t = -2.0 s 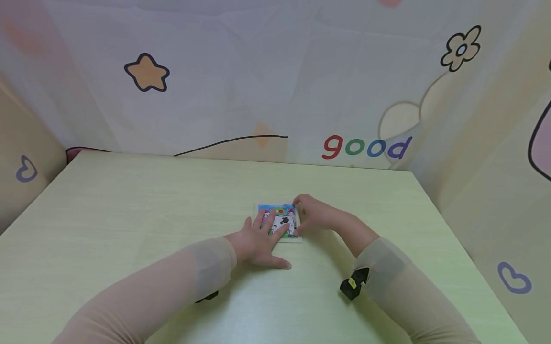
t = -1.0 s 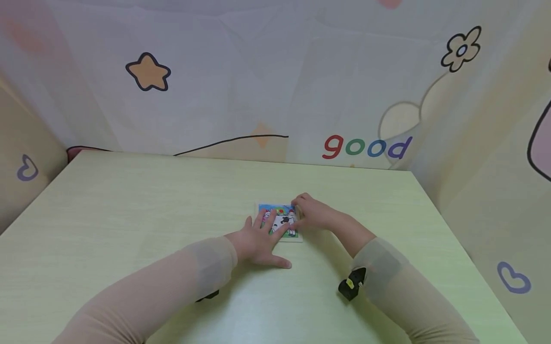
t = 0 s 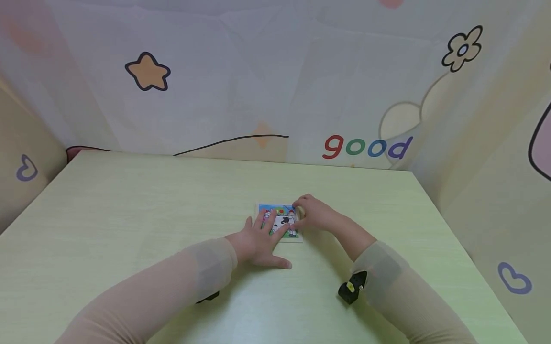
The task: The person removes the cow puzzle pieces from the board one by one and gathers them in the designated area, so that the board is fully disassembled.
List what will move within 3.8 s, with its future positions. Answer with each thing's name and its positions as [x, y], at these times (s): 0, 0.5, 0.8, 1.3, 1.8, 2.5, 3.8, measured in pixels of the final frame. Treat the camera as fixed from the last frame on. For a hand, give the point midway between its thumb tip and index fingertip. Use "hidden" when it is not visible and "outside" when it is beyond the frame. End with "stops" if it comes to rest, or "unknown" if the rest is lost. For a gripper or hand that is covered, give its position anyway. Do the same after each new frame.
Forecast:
blue corner puzzle piece with cow tail: [293, 210] [291, 210] [292, 210] [290, 210] [290, 213] [316, 215] [363, 219]
right hand: [293, 214] [297, 204] [294, 205] [291, 205] [292, 211] [318, 207] [362, 211]

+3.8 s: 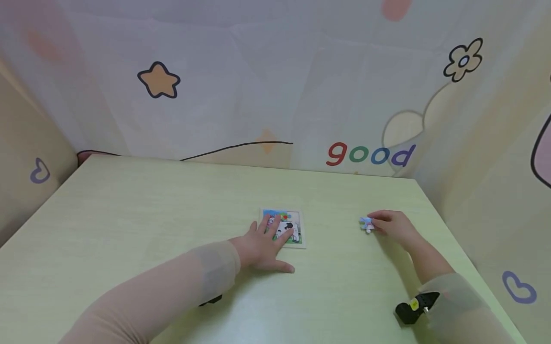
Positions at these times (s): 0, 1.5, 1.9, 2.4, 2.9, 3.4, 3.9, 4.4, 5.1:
blue corner puzzle piece with cow tail: [367, 225] [391, 228] stops
blue and yellow edge puzzle piece: [283, 216] [283, 216] [283, 216] [283, 217] [284, 212] [300, 215] [323, 217] [343, 220] [359, 222]
right hand: [366, 217] [335, 210] [309, 212] [292, 215] [293, 209] [309, 211] [330, 214] [349, 215] [364, 217]

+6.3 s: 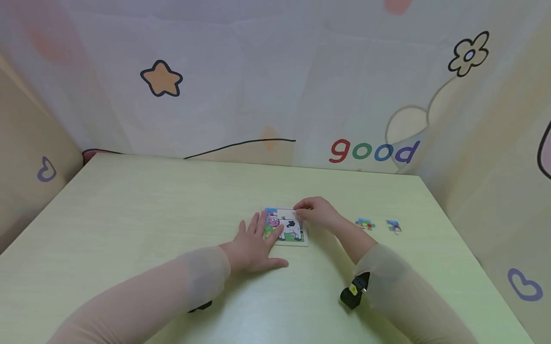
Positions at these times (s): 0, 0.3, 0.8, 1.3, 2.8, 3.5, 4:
blue and pink corner puzzle piece: [271, 213] [271, 213] [271, 213] [271, 213] [297, 210] [318, 213] [333, 218]
right hand: [297, 208] [285, 209] [279, 209] [280, 208] [303, 203] [322, 205] [335, 211]

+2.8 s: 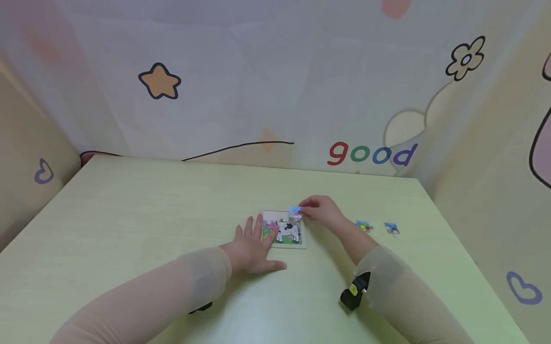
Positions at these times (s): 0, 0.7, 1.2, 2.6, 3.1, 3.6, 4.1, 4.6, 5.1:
blue and pink corner puzzle piece: [295, 212] [316, 216] [331, 221] [337, 222] stops
puzzle piece with black cow spot: [293, 227] [293, 227] [293, 227] [293, 227] [294, 226] [300, 226] [327, 230] [348, 235] [361, 237]
right hand: [301, 205] [320, 208] [333, 214] [297, 221] [298, 219] [306, 217] [330, 220] [349, 225] [362, 228]

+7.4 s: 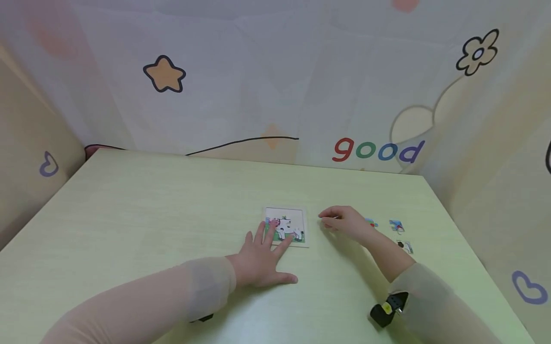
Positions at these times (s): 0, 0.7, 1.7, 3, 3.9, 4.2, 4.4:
white cow body puzzle piece: [284, 226] [285, 224] [328, 226] [374, 243] stops
right hand: [321, 216] [290, 217] [331, 217] [374, 234] [285, 220] [278, 218] [278, 216]

